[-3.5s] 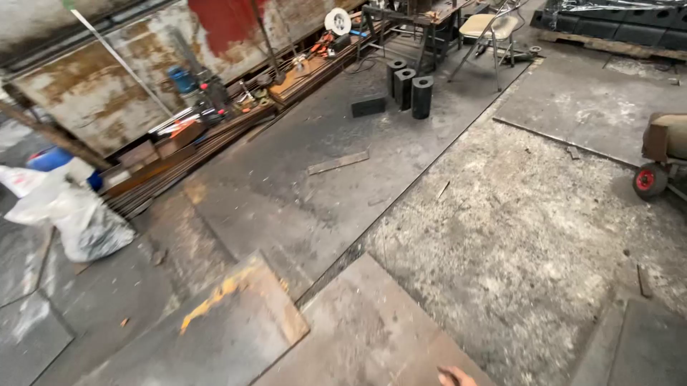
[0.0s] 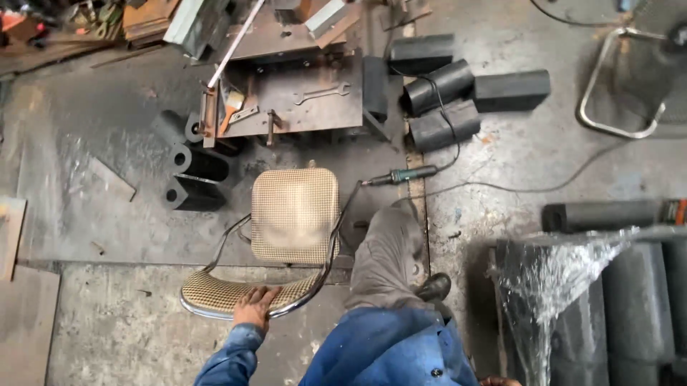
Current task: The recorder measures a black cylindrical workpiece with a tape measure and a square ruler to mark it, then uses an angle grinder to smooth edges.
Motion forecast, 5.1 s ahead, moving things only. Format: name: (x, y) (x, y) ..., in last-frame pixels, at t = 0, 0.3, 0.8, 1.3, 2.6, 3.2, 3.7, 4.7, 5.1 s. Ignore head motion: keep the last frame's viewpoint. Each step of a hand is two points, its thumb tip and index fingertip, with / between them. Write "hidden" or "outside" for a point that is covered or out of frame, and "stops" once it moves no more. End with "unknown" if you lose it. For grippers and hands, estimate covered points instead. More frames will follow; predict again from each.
chair with woven beige seat: (288, 231) (283, 246) (289, 223) (269, 208) stops
black cylindrical workpiece: (443, 125) (443, 125) (443, 125) (443, 125) (454, 126) (407, 153) (405, 138) (347, 105) (344, 107)
white tape measure strip: (236, 43) (236, 43) (236, 43) (236, 43) (236, 43) (236, 43) (236, 43) (229, 3) (211, 45)
left hand: (264, 314)/(277, 290) (265, 339)/(279, 310) (326, 205)/(326, 207) (339, 159)/(339, 161) (432, 127)/(424, 134) (406, 152)/(386, 141) (363, 99)/(362, 100) (223, 70)/(211, 62) (220, 109)/(226, 110)

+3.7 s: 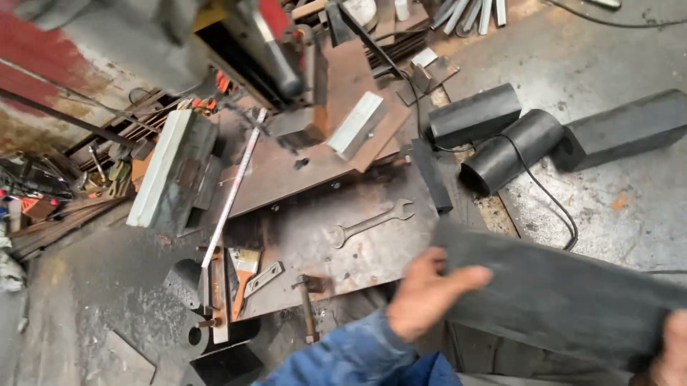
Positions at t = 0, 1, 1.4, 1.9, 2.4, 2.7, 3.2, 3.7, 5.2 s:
black cylindrical workpiece: (558, 302) (425, 235) (422, 243) (398, 232) (416, 237) (430, 240) (444, 240) (419, 243) (501, 259)
white tape measure strip: (234, 188) (225, 145) (210, 201) (426, 240) (420, 201) (405, 208) (422, 204) (413, 203) (440, 196)
left hand: (483, 278)/(469, 259) (231, 229)/(215, 221) (234, 281)/(244, 274) (315, 319)/(319, 311) (310, 228)/(309, 228) (316, 225)/(317, 222) (318, 225)/(317, 220) (315, 230)/(315, 221) (357, 254)/(362, 247)
right hand: (682, 318)/(668, 323) (482, 204)/(494, 215) (498, 202)/(503, 217) (482, 194)/(485, 212) (491, 194)/(493, 205) (499, 208)/(500, 190) (518, 201)/(517, 199) (501, 195)/(503, 194) (550, 260)/(585, 258)

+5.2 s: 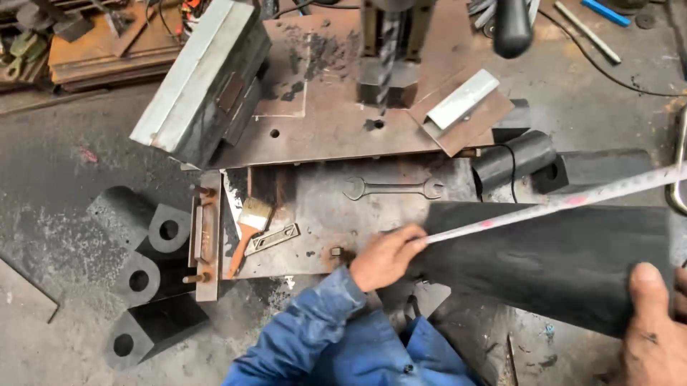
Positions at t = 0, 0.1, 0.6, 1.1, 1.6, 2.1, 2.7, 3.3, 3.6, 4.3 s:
black cylindrical workpiece: (542, 266) (547, 270) (405, 239) (383, 236) (441, 242) (470, 247) (476, 246) (479, 249) (477, 251) (448, 245)
white tape measure strip: (558, 205) (551, 207) (503, 239) (385, 96) (546, 141) (510, 208) (502, 204) (499, 209) (497, 211) (480, 207)
left hand: (418, 241)/(419, 234) (416, 246)/(420, 238) (348, 269)/(346, 257) (288, 245)/(286, 244) (356, 238)/(351, 241) (375, 229)/(369, 229) (378, 216)/(375, 211) (378, 215)/(375, 211) (377, 217)/(375, 213) (367, 217)/(364, 214)
right hand: (611, 278)/(631, 280) (617, 291)/(652, 293) (339, 290)/(340, 256) (438, 241)/(454, 224) (522, 236)/(529, 235) (549, 234)/(556, 231) (566, 217)/(564, 208) (567, 213)/(566, 210) (566, 215)/(563, 210) (550, 204)/(539, 204)

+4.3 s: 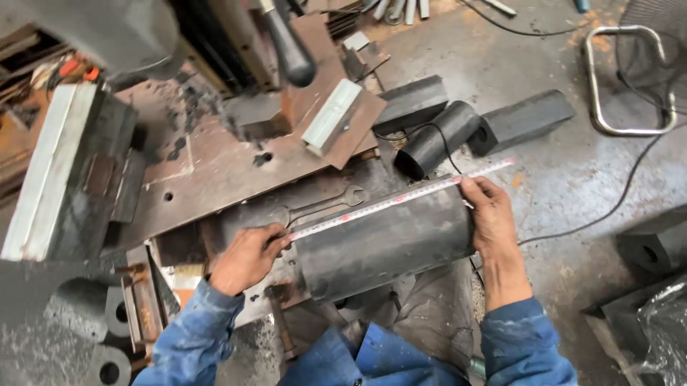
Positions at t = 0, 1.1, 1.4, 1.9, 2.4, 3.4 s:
black cylindrical workpiece: (384, 242) (397, 246) (417, 248) (419, 243) (417, 242) (371, 257)
white tape measure strip: (399, 199) (423, 201) (417, 211) (415, 207) (416, 205) (384, 213)
left hand: (288, 240)/(286, 237) (292, 242)/(288, 241) (298, 245)/(297, 236) (295, 244)/(296, 237) (294, 244)/(295, 237) (268, 260)/(267, 252)
right hand: (467, 179)/(459, 181) (463, 198)/(465, 192) (488, 204)/(489, 206) (490, 200)/(492, 203) (483, 198)/(484, 198) (449, 196)/(442, 198)

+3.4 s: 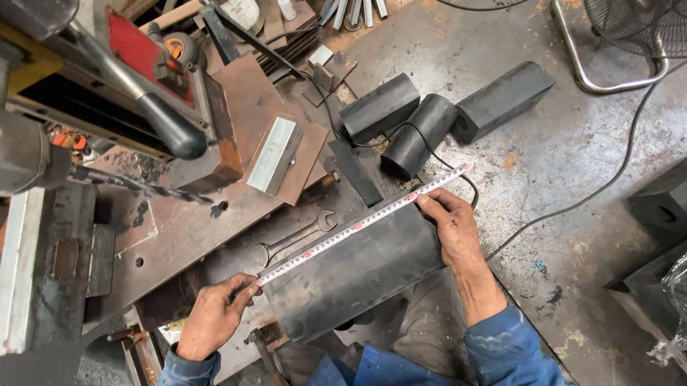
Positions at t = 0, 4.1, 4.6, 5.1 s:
white tape measure strip: (361, 225) (154, 335) (116, 370) (116, 370)
double open-ended wrench: (294, 239) (294, 239) (303, 239) (203, 306)
left hand: (255, 289)/(255, 281) (202, 355)/(185, 347) (290, 259)/(282, 237) (204, 321)/(201, 325)

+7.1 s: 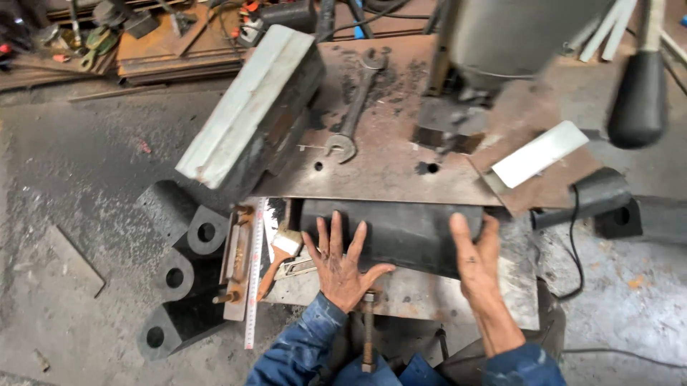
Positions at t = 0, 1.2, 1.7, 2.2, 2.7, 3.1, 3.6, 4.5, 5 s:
welded double square-tube metal block: (251, 109) (251, 109) (252, 147) (435, 372) (484, 303) (424, 276) (401, 270) stops
long rusty clamp bolt: (368, 332) (368, 332) (368, 332) (368, 332) (368, 332) (368, 332) (368, 332) (386, 338) (388, 335)
left hand: (390, 267)/(359, 224) (372, 229)/(338, 191) (262, 183)/(201, 146) (362, 379)/(365, 320) (436, 324)/(458, 277) (373, 291)/(345, 249) (352, 288)/(322, 252) (382, 351)/(398, 361) (399, 366)/(397, 362)
right hand: (461, 220)/(479, 213) (445, 225)/(462, 210) (447, 216)/(463, 201) (559, 278)/(545, 252) (531, 322)/(553, 301) (469, 292)/(496, 272) (456, 283)/(481, 260) (463, 234)/(471, 223) (468, 229)/(477, 218)

